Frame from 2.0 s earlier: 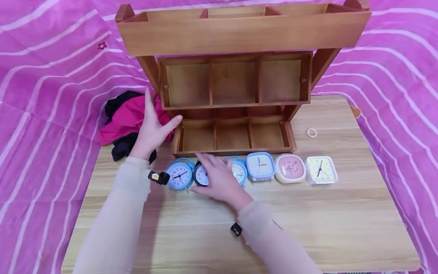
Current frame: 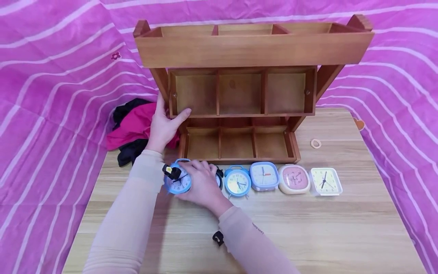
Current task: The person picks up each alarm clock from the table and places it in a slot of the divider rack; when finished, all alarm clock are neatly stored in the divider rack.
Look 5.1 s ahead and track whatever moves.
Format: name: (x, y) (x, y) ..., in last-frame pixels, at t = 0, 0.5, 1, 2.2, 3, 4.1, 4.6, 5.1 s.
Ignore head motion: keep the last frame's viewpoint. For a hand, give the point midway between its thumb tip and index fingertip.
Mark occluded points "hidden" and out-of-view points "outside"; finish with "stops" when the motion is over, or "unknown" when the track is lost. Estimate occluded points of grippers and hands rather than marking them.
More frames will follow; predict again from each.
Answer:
blue round alarm clock: (179, 179) (190, 159) (200, 144) (201, 147) stops
black round alarm clock: (212, 181) (212, 181) (212, 181) (212, 181) (212, 181) (209, 182) (207, 182) (212, 171)
right hand: (174, 180) (184, 159) (194, 143) (197, 146) (191, 159) (203, 184) (202, 184) (207, 173)

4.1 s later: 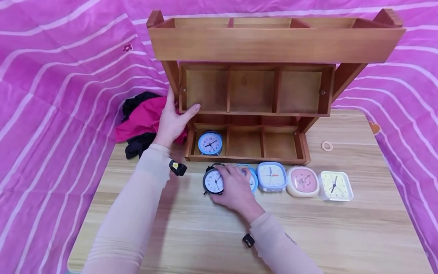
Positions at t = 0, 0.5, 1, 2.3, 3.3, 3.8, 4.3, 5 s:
black round alarm clock: (216, 180) (215, 180) (220, 169) (244, 142) stops
right hand: (209, 182) (209, 181) (214, 171) (240, 143) (242, 144) (244, 144) (247, 160) (239, 183)

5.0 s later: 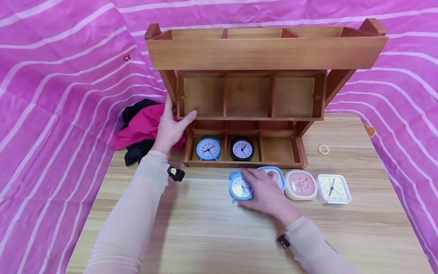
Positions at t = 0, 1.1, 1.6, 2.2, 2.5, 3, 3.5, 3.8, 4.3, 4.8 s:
light blue twin-bell alarm clock: (242, 186) (249, 176) (268, 159) (281, 148) stops
right hand: (237, 187) (244, 178) (264, 161) (277, 147) (278, 146) (277, 148) (277, 148) (278, 149) (274, 176) (265, 185)

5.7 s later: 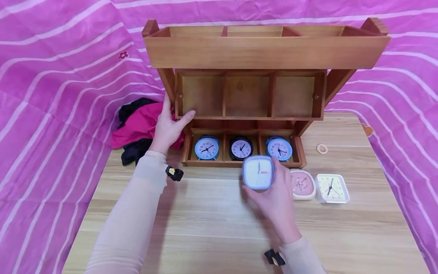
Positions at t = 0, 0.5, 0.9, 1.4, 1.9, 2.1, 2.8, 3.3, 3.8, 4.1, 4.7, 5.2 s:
pale blue square alarm clock: (259, 173) (223, 109) (202, 93) (201, 93) (200, 96) stops
pink and cream alarm clock: (300, 184) (300, 184) (300, 184) (300, 184) (300, 184) (300, 184) (300, 184) (300, 184) (297, 184) (296, 186) (296, 186) (293, 150)
right hand: (257, 172) (219, 107) (199, 90) (197, 89) (195, 91) (195, 91) (214, 115) (272, 163) (295, 180) (294, 184) (294, 184) (291, 146)

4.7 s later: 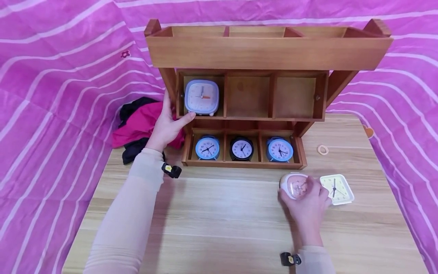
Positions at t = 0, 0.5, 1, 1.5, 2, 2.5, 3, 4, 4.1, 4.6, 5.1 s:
pink and cream alarm clock: (296, 186) (295, 151) (256, 103) (252, 96) stops
white square alarm clock: (337, 190) (337, 190) (337, 190) (337, 190) (337, 190) (337, 190) (337, 190) (337, 190) (337, 187) (338, 186) (355, 154)
right hand: (295, 185) (292, 147) (253, 99) (247, 91) (244, 92) (247, 99) (280, 116) (340, 186) (342, 189) (339, 188) (346, 155)

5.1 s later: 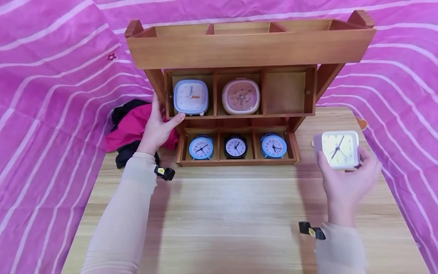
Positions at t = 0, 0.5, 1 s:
white square alarm clock: (339, 149) (301, 103) (287, 95)
right hand: (337, 149) (303, 100) (291, 91)

